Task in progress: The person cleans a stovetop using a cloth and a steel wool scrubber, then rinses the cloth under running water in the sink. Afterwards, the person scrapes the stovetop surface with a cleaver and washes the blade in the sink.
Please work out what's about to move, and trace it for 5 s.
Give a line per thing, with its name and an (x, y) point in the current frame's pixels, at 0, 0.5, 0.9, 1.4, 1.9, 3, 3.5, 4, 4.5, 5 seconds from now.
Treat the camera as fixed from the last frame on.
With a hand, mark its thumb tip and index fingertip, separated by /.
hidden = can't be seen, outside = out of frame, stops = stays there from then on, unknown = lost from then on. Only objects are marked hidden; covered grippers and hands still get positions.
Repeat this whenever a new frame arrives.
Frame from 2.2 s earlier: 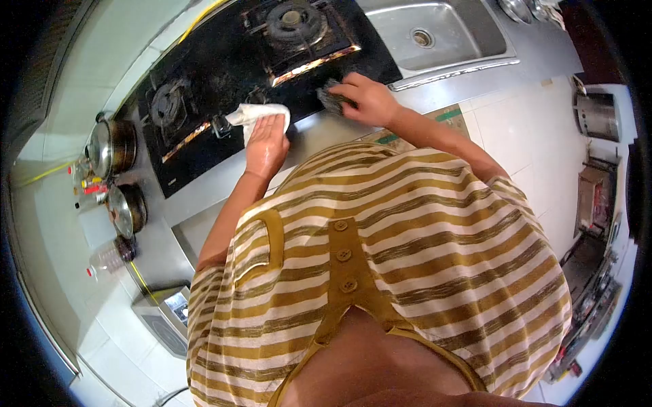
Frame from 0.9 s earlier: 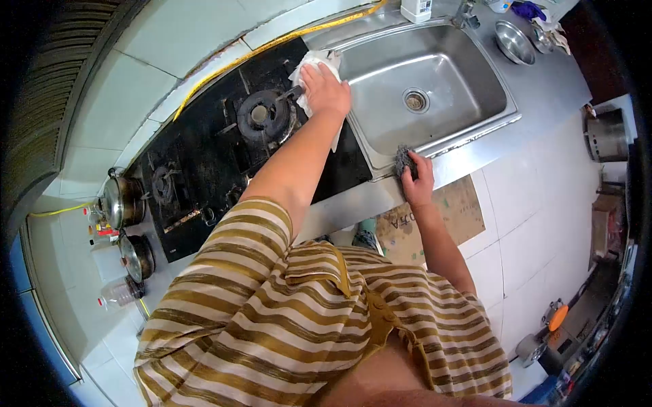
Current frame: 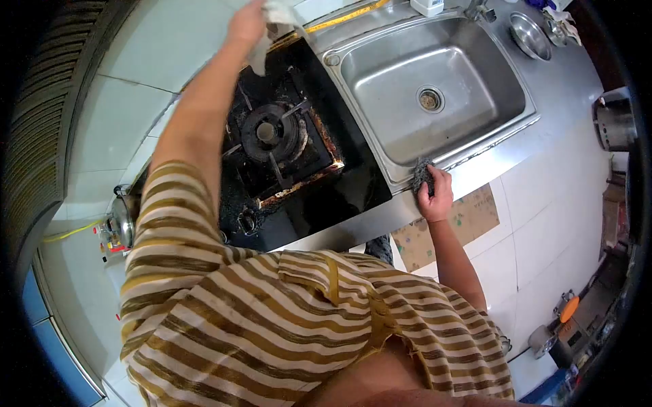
off-white cleaning cloth: (272, 27) (287, 58) (253, 75) (212, 113) (179, 139) (160, 260) (176, 249) (175, 251) (160, 216) (160, 181)
steel wool scrubber: (422, 177) (419, 177) (419, 174) (419, 176) (416, 176) (434, 176) (417, 214) (414, 227) (429, 252) (429, 268)
left hand: (259, 10)/(262, 3) (285, 59)/(297, 52) (238, 83)/(247, 78) (201, 138)/(207, 119) (188, 134)/(183, 126) (152, 265)/(144, 257) (167, 259)/(162, 253) (183, 261)/(173, 250) (162, 224)/(158, 214) (155, 186)/(152, 176)
right hand: (425, 184)/(431, 166) (423, 183)/(428, 165) (422, 182)/(428, 164) (425, 182)/(428, 163) (422, 182)/(427, 163) (438, 173)/(438, 158) (422, 216)/(428, 203) (418, 230)/(424, 218) (432, 255)/(442, 243) (431, 272)/(439, 262)

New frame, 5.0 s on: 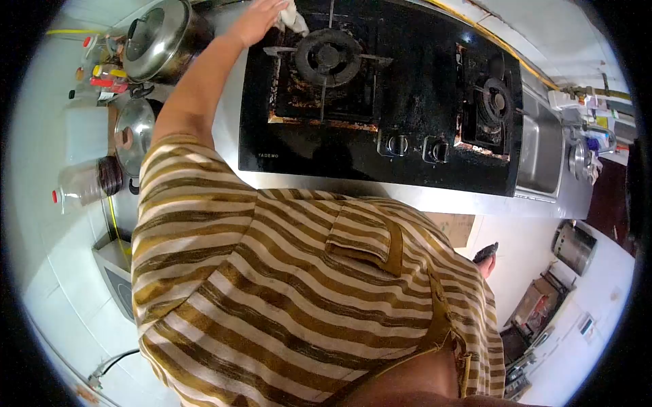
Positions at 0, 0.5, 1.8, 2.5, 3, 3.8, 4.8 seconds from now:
off-white cleaning cloth: (290, 16) (329, 3) (431, 122) (377, 146) (382, 143) stops
steel wool scrubber: (486, 252) (505, 227) (469, 90) (405, 116) (394, 109) (420, 124) (392, 107)
left hand: (274, 16)/(287, 2) (319, 4)/outside (420, 115)/(432, 113) (365, 153)/(369, 137) (371, 152)/(379, 134) stops
right hand: (490, 255)/(493, 251) (510, 233)/(514, 225) (474, 98)/(479, 80) (412, 122)/(406, 113) (404, 118)/(397, 113) (432, 129)/(424, 123) (399, 112)/(400, 109)

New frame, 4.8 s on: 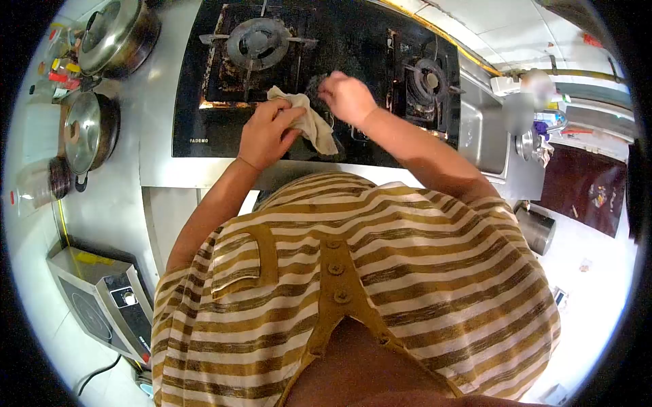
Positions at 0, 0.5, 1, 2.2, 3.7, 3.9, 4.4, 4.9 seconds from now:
off-white cleaning cloth: (307, 120) (307, 121) (307, 121) (307, 120) (305, 119) (306, 119) (308, 121) (360, 103)
steel wool scrubber: (319, 88) (336, 62) (349, 75) (368, 92) (319, 17) (319, 38) (342, 74) (437, 116)
left hand: (295, 130)/(302, 110) (295, 132)/(302, 111) (295, 131)/(301, 110) (295, 130)/(302, 110) (294, 130)/(302, 111) (294, 129)/(302, 110) (294, 133)/(303, 117) (343, 100)/(343, 97)
right hand: (326, 91)/(327, 90) (342, 60)/(343, 58) (357, 74)/(355, 73) (377, 99)/(376, 95) (329, 14)/(326, 13) (327, 35)/(325, 34) (346, 70)/(347, 69) (441, 117)/(435, 111)

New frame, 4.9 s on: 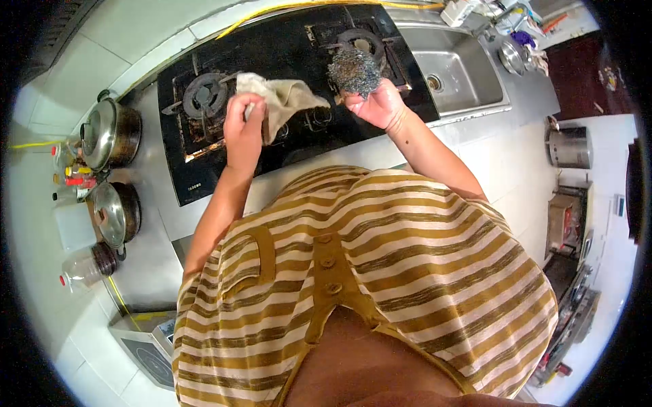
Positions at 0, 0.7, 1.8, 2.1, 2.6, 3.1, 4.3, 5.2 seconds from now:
off-white cleaning cloth: (277, 100) (279, 18) (292, 40) (303, 44) (314, 72) (272, 74) (272, 60) (273, 124)
steel wool scrubber: (354, 70) (449, 97) (442, 95) (436, 95) (430, 94) stops
left hand: (261, 105)/(261, 103) outside (305, 40)/(299, 21) (312, 46)/(305, 28) (331, 94)/(319, 68) (272, 87)/(266, 73) (275, 70)/(266, 62) (266, 138)/(262, 144)
right hand: (359, 69)/(349, 68) (452, 99)/(443, 95) (445, 97)/(446, 90) (440, 96)/(441, 91) (435, 96)/(436, 91) (434, 94)/(434, 91) stops

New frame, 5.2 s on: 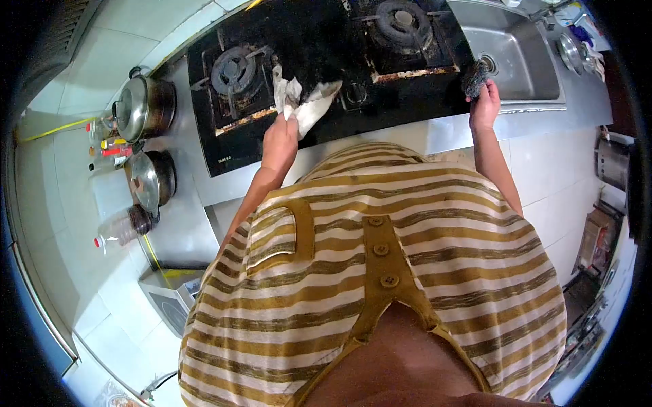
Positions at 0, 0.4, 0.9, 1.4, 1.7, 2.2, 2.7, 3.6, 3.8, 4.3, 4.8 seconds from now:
off-white cleaning cloth: (302, 102) (245, 122) (311, 65) (329, 67) (335, 77) (340, 62) (332, 110) (353, 120) (395, 103) (390, 91) (455, 87)
steel wool scrubber: (475, 78) (476, 76) (474, 78) (472, 77) (471, 76) (469, 78) (468, 79) (467, 78) (463, 76) (469, 79) (510, 96)
left hand: (293, 117)/(290, 121) (226, 126)/(219, 124) (295, 78)/(307, 61) (337, 83)/(340, 63) (336, 104)/(341, 88) (340, 76)/(342, 65) (326, 135)/(329, 123) (344, 140)/(347, 134) (389, 124)/(392, 118) (391, 111)/(387, 106) (442, 97)/(449, 93)
right hand: (481, 82)/(480, 76) (481, 81)/(480, 76) (480, 82)/(481, 75) (478, 80)/(479, 74) (478, 80)/(476, 75) (476, 80)/(475, 75) (474, 83)/(472, 76) (473, 78)/(473, 73) (469, 75)/(468, 71) (476, 81)/(472, 76) (517, 95)/(513, 89)

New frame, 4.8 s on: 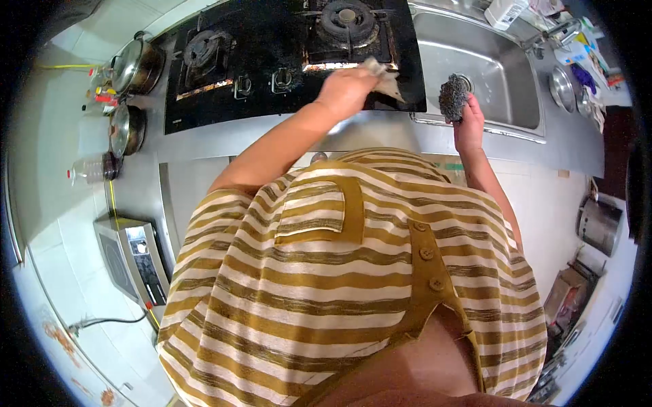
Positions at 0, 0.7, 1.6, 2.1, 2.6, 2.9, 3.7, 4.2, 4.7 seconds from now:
off-white cleaning cloth: (380, 78) (281, 43) (279, 41) (279, 40) (279, 36) (280, 36) (273, 57) (252, 49) (252, 96)
steel wool scrubber: (453, 98) (302, 80) (296, 72) (292, 64) (289, 59) (282, 54) (328, 80) (290, 99) (287, 104)
left hand: (363, 87)/(372, 84) (271, 53)/(277, 47) (270, 53)/(274, 50) (270, 51)/(273, 47) (269, 47)/(271, 44) (268, 47)/(272, 43) (259, 69)/(271, 64) (243, 59)/(244, 52) (249, 115)/(248, 108)
right hand: (461, 98)/(457, 90) (306, 80)/(306, 72) (295, 66)/(299, 66) (293, 60)/(293, 60) (290, 58)/(289, 57) (282, 47)/(285, 46) (332, 73)/(333, 71) (299, 101)/(301, 99) (298, 104)/(290, 103)

